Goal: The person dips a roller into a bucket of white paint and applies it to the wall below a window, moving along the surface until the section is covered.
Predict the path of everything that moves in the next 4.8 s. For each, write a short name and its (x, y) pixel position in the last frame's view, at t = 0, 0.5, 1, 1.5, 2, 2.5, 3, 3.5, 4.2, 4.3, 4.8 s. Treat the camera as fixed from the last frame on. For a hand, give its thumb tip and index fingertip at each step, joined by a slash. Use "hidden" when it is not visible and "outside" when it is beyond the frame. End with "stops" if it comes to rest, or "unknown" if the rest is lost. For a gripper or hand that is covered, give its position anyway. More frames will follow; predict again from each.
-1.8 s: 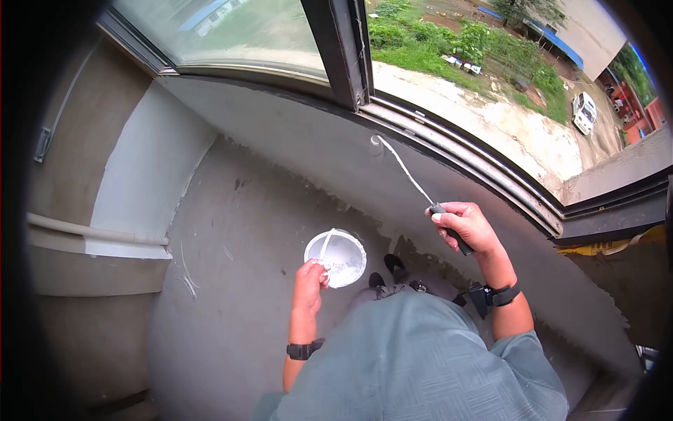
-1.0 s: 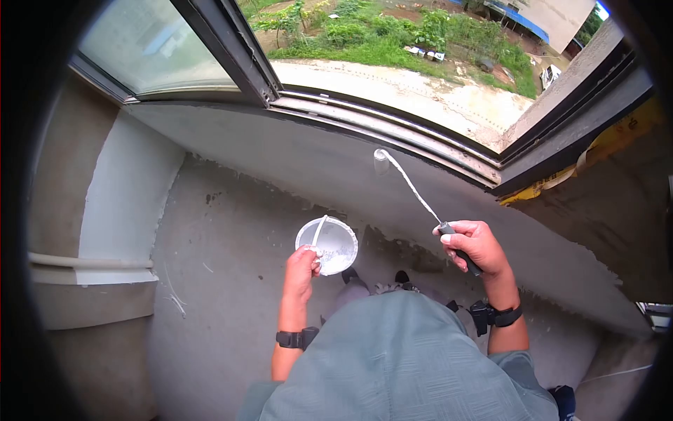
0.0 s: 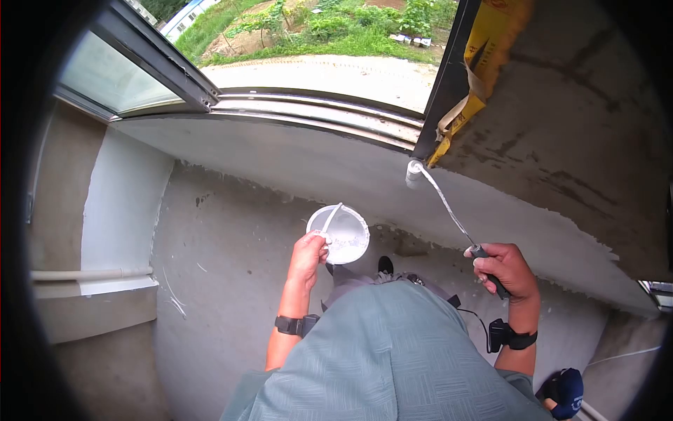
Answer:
small white paint bucket: (339, 234) (320, 235) (304, 234) (260, 233) (228, 235) (209, 244) (195, 244) (174, 225) (159, 218) (157, 218) (145, 209)
small paint roller with dark handle: (454, 219) (423, 210) (382, 197) (312, 176) (255, 163) (218, 153) (191, 145) (170, 138) (152, 136) (148, 136) (142, 134)
left hand: (323, 237)/(327, 243) (310, 240)/(314, 244) (290, 239)/(293, 242) (252, 237)/(255, 241) (221, 241)/(223, 243) (204, 251)/(206, 252) (191, 252)/(193, 252) (169, 234)/(171, 234) (155, 227)/(156, 226) (154, 227)/(155, 226) (143, 216)/(144, 216)
right hand: (478, 263)/(469, 259) (447, 249)/(438, 247) (405, 234)/(397, 232) (328, 207)/(327, 208) (266, 185)/(269, 188) (225, 166)/(230, 170) (197, 153)/(201, 157) (174, 145)/(178, 149) (153, 143)/(157, 146) (151, 142)/(154, 145) (144, 138)/(147, 141)

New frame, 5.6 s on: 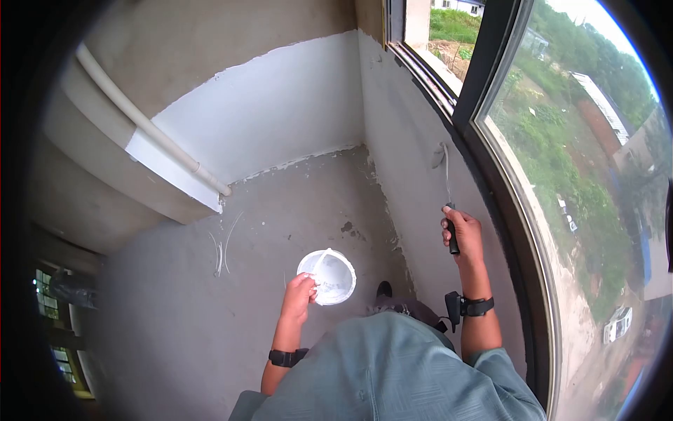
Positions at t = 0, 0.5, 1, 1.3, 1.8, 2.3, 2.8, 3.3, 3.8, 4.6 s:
small white paint bucket: (327, 277) (324, 234) (306, 179) (294, 168) (292, 156) (293, 141) (291, 137) (286, 129) (269, 114) (264, 108)
small paint roller with dark handle: (449, 195) (425, 142) (398, 103) (388, 92) (378, 76) (365, 68) (345, 62) (341, 58) (339, 45) (296, 58)
left hand: (313, 280)/(315, 282) (310, 235)/(313, 237) (297, 184)/(300, 184) (284, 170)/(287, 171) (282, 158)/(285, 159) (283, 143)/(286, 144) (280, 141)/(283, 142) (275, 131)/(277, 133) (261, 117)/(264, 118) (257, 111)/(259, 112)
right hand: (447, 209)/(446, 218) (423, 155)/(423, 162) (396, 111)/(397, 118) (386, 99)/(386, 105) (377, 81)/(377, 87) (362, 76)/(361, 82) (343, 69)/(343, 75) (338, 63)/(337, 67) (337, 50)/(335, 55) (296, 63)/(298, 67)

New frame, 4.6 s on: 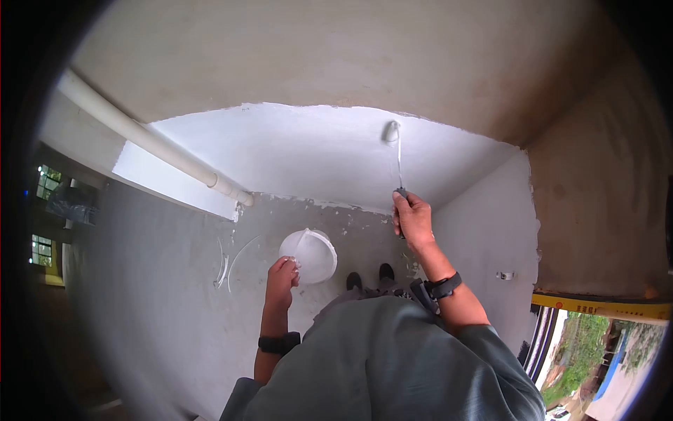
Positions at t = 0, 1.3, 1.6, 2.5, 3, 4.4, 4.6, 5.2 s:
small white paint bucket: (308, 257) (273, 295) (275, 312) (265, 296) (270, 288) (284, 271) (286, 281) (293, 312)
small paint roller with dark handle: (400, 177) (352, 162) (369, 161) (365, 161) (336, 153) (362, 147) (345, 146) (264, 144)
left hand: (294, 261)/(297, 266) (265, 298)/(270, 300) (267, 314)/(271, 315) (260, 300)/(267, 301) (265, 295)/(270, 295) (275, 279)/(281, 280) (279, 286)/(284, 288) (289, 318)/(292, 318)
right hand: (395, 195)/(394, 206) (361, 178)/(365, 187) (379, 177)/(385, 186) (378, 176)/(384, 185) (351, 164)/(358, 172) (378, 158)/(383, 165) (359, 157)/(365, 164) (272, 149)/(279, 154)

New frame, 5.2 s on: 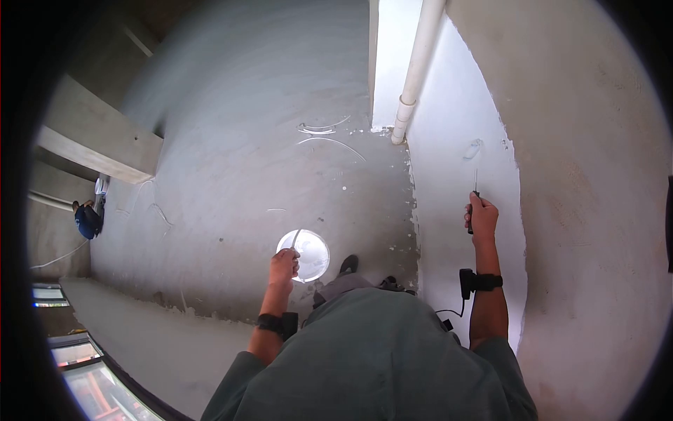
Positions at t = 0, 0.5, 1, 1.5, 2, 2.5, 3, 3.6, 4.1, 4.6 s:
small white paint bucket: (303, 256) (306, 246) (293, 273) (290, 294) (292, 306) (289, 269) (285, 260) (290, 255) (296, 249) (301, 264)
small paint roller with dark handle: (476, 183) (482, 249) (483, 294) (479, 205) (481, 181) (488, 239) (483, 232) (469, 131) (446, 60) (442, 55)
left hand: (294, 253)/(296, 257) (293, 239)/(294, 248) (283, 260)/(285, 270) (275, 289)/(280, 298) (276, 297)/(281, 306) (279, 263)/(280, 273) (279, 252)/(280, 262) (277, 249)/(280, 257) (279, 250)/(285, 258) (283, 264)/(291, 271)
right hand: (472, 194)/(468, 204) (471, 266)/(472, 272) (471, 314)/(474, 317) (469, 220)/(470, 228) (477, 193)/(471, 207) (482, 257)/(475, 263) (472, 249)/(469, 257) (462, 144)/(461, 153) (441, 68)/(441, 76) (435, 62)/(436, 72)

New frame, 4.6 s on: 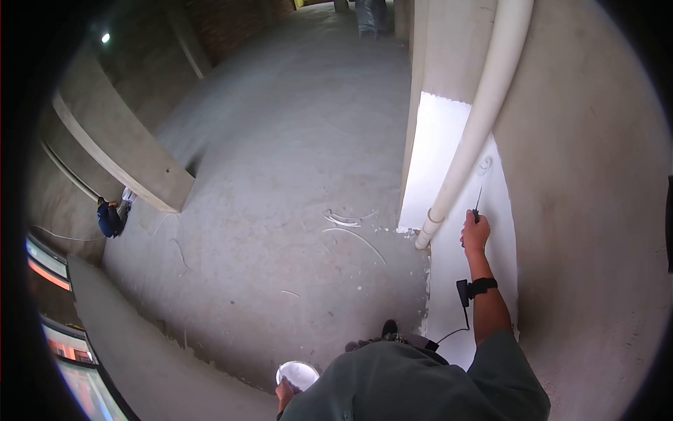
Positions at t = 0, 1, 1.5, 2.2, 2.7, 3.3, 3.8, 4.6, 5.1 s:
small white paint bucket: (298, 378) (288, 368) (298, 359) (285, 342) (284, 344) (258, 288) (237, 255) (223, 304) (217, 326)
small paint roller with dark handle: (478, 200) (429, 139) (422, 160) (415, 171) (418, 161) (424, 171) (423, 147) (358, 235) (357, 243)
left hand: (281, 374)/(287, 383) (272, 366)/(277, 374) (279, 359)/(284, 369) (267, 340)/(272, 349) (269, 341)/(273, 350) (244, 292)/(249, 302) (224, 263)/(235, 274) (216, 306)/(227, 315) (210, 327)/(224, 328)
right hand: (469, 210)/(467, 221) (428, 155)/(433, 152) (419, 172)/(423, 171) (413, 182)/(415, 183) (415, 172)/(417, 172) (424, 184)/(425, 187) (422, 163)/(425, 165) (364, 250)/(373, 246) (367, 255)/(373, 256)

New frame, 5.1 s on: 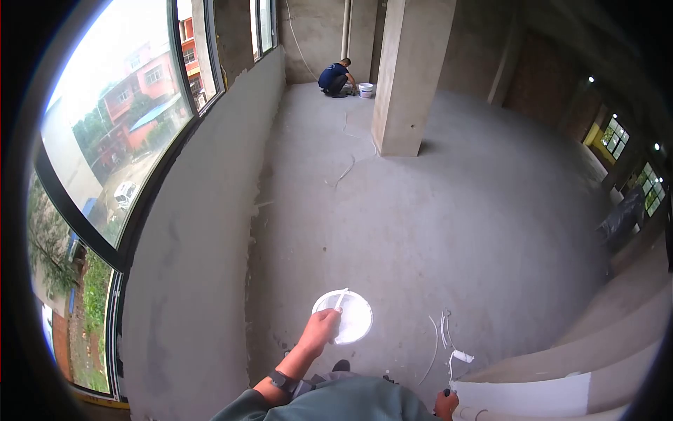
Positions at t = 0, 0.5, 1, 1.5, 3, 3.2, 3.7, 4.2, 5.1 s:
small white paint bucket: (343, 317) (324, 302) (322, 297) (321, 296) (251, 380) (232, 375) (194, 367) (183, 370) (178, 355)
small paint roller with dark handle: (450, 379) (440, 365) (443, 365) (441, 368) (384, 355) (362, 347) (245, 322) (159, 321) (166, 276)
left hand: (339, 311)/(343, 323) (319, 298)/(318, 311) (318, 293)/(318, 306) (319, 292)/(317, 305) (244, 379)/(252, 389) (226, 372)/(233, 382) (192, 365)/(201, 376) (181, 368)/(190, 377) (177, 355)/(187, 363)
right hand: (442, 392)/(443, 397) (432, 377)/(436, 382) (431, 378)/(435, 383) (431, 380)/(434, 385) (383, 365)/(385, 372) (360, 355)/(362, 362) (246, 333)/(252, 339) (162, 330)/(167, 338) (167, 283)/(171, 290)

